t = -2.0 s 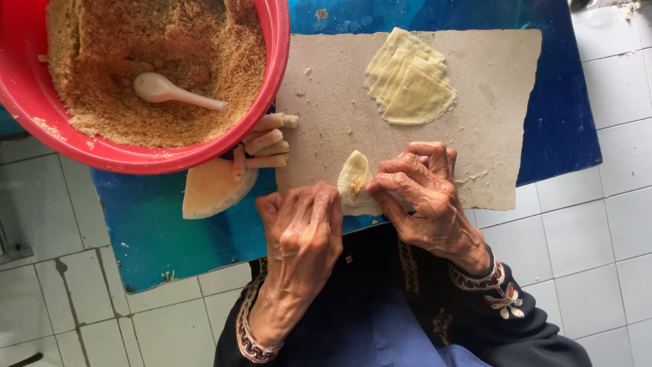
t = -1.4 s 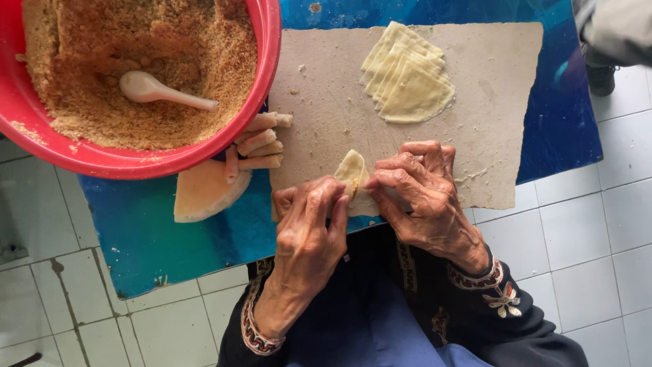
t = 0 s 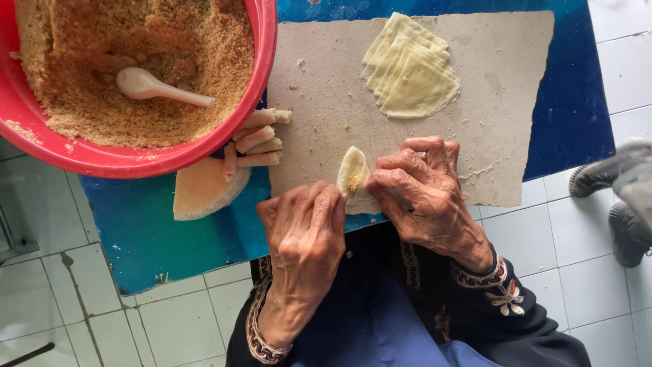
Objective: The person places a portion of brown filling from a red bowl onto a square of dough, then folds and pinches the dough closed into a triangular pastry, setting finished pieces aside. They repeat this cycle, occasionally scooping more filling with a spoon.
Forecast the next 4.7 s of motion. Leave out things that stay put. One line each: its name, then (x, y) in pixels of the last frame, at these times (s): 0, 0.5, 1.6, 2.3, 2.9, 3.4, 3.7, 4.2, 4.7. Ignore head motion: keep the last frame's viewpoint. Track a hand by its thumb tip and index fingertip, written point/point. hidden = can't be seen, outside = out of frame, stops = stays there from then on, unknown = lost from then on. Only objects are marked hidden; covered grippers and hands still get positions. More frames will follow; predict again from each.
pale yellow dough wrapper: (354, 178) (355, 173) (359, 168) (358, 160) (357, 162) (359, 161) (356, 161) (356, 159) (357, 154)
left hand: (343, 193)/(337, 189) (359, 197)/(351, 184) (350, 200)/(354, 181) (356, 188)/(359, 168) (354, 183)/(353, 170) (352, 184)/(357, 167) (350, 184)/(352, 170) (352, 185)/(353, 165) (347, 177)/(351, 156)
right hand: (370, 194)/(371, 179) (372, 193)/(370, 179) (371, 197)/(368, 178) (373, 181)/(360, 167) (369, 181)/(366, 169) (367, 184)/(367, 168) (366, 181)/(368, 166) (370, 174)/(365, 162) (368, 169)/(367, 156)

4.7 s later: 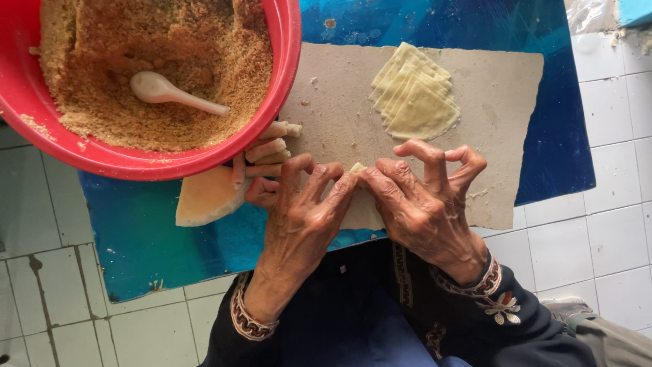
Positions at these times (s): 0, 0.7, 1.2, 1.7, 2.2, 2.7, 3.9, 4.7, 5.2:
white plastic soup spoon: (175, 94) (175, 94) (175, 94) (175, 94) (175, 94) (175, 94) (175, 94) (200, 90) (192, 68)
pale yellow dough wrapper: (358, 171) (350, 167) (355, 140) (295, 126) hidden hidden hidden hidden hidden
pale yellow dough wrapper: (424, 114) (424, 114) (424, 114) (424, 114) (424, 114) (420, 108) (341, 191) stops
left hand: (346, 193)/(351, 173) (337, 181)/(336, 142) (273, 181)/(236, 185) (259, 201)/(232, 184) (346, 180)/(338, 161) (374, 157)/(392, 103) (322, 207)/(322, 174) (341, 192)/(335, 181) (345, 190)/(343, 173)
right hand: (367, 186)/(367, 174) (353, 189)/(364, 151) (359, 149)/(356, 132) (299, 155)/(291, 127) (426, 142)/(430, 124) (420, 122)/(425, 113) (358, 203)/(358, 194) (232, 97)/(247, 85) (214, 67)/(231, 66)

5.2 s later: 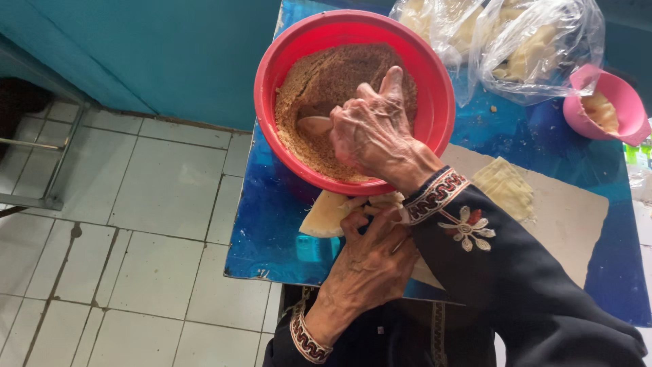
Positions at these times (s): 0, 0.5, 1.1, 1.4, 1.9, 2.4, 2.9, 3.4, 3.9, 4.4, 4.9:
white plastic soup spoon: (328, 124) (378, 122) (463, 237) (450, 256) (450, 258) (454, 261) (386, 149) (348, 148) stops
pale yellow dough wrapper: (434, 254) (434, 254) (434, 254) (434, 254) (434, 254) (434, 254) (434, 254) (420, 252) stops
left hand: (412, 255)/(415, 240) (409, 257)/(408, 241) (397, 265)/(395, 239) (396, 264)/(393, 241) (396, 266)/(394, 243) (396, 265)/(395, 243) (393, 262)/(393, 236) (388, 263)/(379, 248) (387, 257)/(385, 255) (403, 261)/(404, 252) (402, 261)/(405, 250)
right hand: (342, 129)/(351, 132) (393, 120)/(387, 122) (483, 247)/(475, 241) (468, 268)/(458, 257) (473, 273)/(459, 254) (473, 276)/(463, 260) (410, 171)/(406, 149) (445, 264)/(450, 254) (435, 269)/(443, 263) (431, 274)/(432, 253) (415, 271)/(428, 249)

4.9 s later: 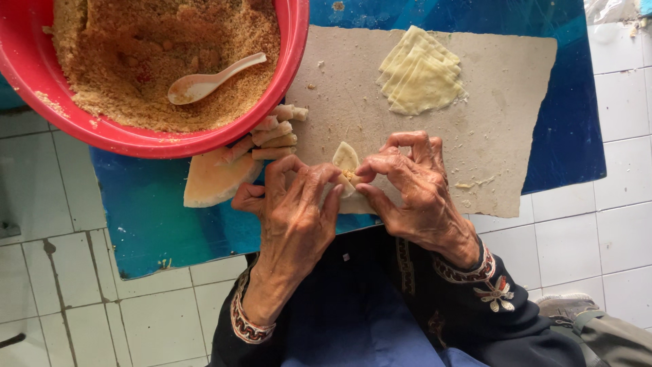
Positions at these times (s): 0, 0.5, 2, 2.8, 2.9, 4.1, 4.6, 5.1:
pale yellow dough wrapper: (346, 171) (346, 170) (348, 164) (346, 158) stops
left hand: (340, 186)/(336, 175) (340, 203)/(343, 184) (338, 197)/(339, 180) (341, 182)/(344, 171) (340, 188)/(347, 169) (342, 177)/(338, 164) (342, 184)/(338, 167) (338, 181)/(337, 161)
right hand: (358, 192)/(359, 166) (360, 184)/(350, 163) (361, 184)/(355, 172) (355, 176)/(359, 163) (354, 174)/(356, 159) (352, 179)/(357, 162) (352, 179)/(353, 164) (352, 171)/(353, 157)

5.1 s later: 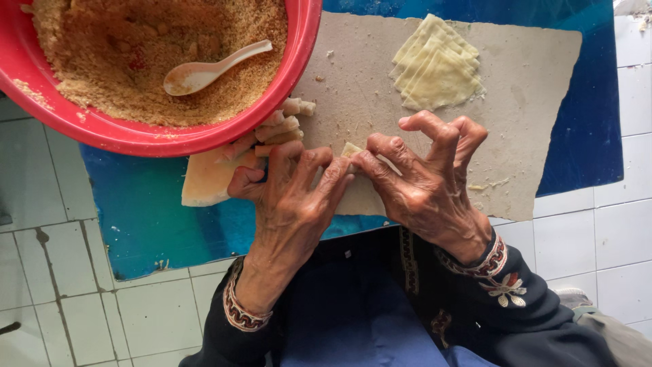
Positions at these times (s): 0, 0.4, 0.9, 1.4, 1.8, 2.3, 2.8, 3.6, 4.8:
pale yellow dough wrapper: (350, 154) (351, 152) (350, 148) (349, 121) (309, 134) (299, 106) hidden hidden hidden
pale yellow dough wrapper: (441, 80) (441, 80) (441, 80) (441, 80) (441, 80) (441, 80) (432, 81) (506, 29) (352, 186)
left hand: (343, 179)/(343, 158) (331, 177)/(340, 150) (339, 169)/(336, 135) (283, 157)/(274, 143) (264, 161)/(233, 154) (254, 169)/(234, 152) (314, 163)/(300, 150) (403, 140)/(411, 92) (335, 201)/(331, 191)
right hand: (358, 169)/(360, 154) (361, 165)/(360, 152) (362, 165)/(356, 141) (356, 136)/(352, 96) (319, 140)/(319, 126) (316, 142)/(313, 127) (429, 98)/(437, 96) (501, 18)/(506, 15) (391, 180)/(398, 173)

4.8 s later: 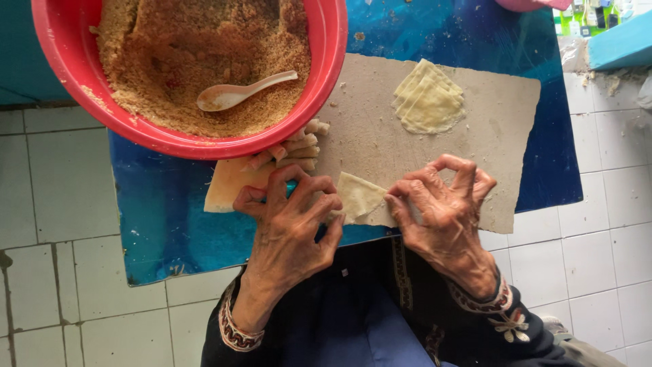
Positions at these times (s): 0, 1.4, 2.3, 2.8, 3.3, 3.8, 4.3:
white plastic soup spoon: (246, 92) (221, 78) (397, 148) (386, 185) (382, 189) stops
left hand: (337, 217)/(335, 206) (353, 197)/(345, 192) (336, 208)/(330, 197) (327, 219)/(321, 216) (329, 216)/(325, 215) stops
right hand: (387, 199)/(394, 192) (237, 62)/(232, 51) (399, 140)/(401, 131) (388, 183)/(393, 180) (389, 187)/(394, 182) (397, 187)/(394, 186) (399, 189)/(394, 192)

